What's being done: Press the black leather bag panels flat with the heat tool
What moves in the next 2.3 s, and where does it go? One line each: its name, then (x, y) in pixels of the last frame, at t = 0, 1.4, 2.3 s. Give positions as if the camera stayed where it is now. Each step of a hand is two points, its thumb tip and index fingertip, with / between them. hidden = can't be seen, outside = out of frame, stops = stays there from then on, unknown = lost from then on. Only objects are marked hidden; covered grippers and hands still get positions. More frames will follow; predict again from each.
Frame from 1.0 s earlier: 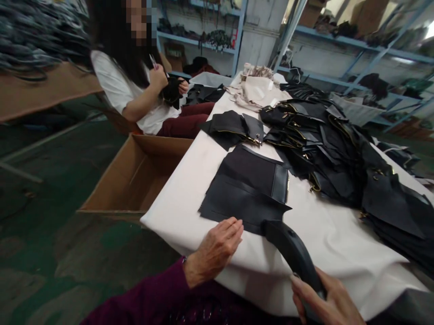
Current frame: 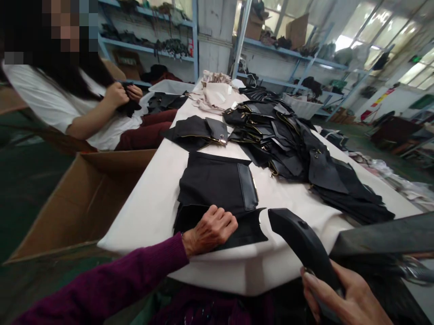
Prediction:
black curved heat tool: (309, 248) (273, 252) (279, 197)
black leather bag panel with zipper: (218, 197) (216, 202) (222, 207)
left hand: (229, 223)/(232, 222) (229, 243)/(230, 247) (241, 168)/(244, 171)
right hand: (302, 270)/(319, 302) (265, 262)/(274, 275) (271, 206)/(277, 216)

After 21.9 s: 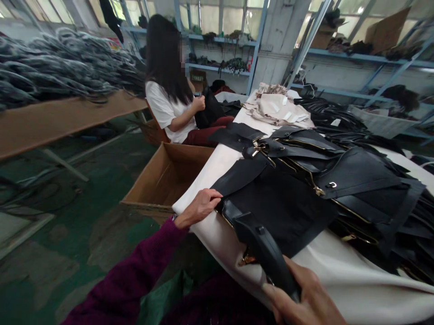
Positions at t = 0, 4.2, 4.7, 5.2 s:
black curved heat tool: (268, 255) hidden hidden (330, 246)
black leather bag panel with zipper: (275, 209) (240, 204) (236, 216) (241, 217)
left hand: (222, 200)/(225, 203) (228, 235)/(234, 233) (232, 218)/(237, 217) (277, 202)/(282, 198)

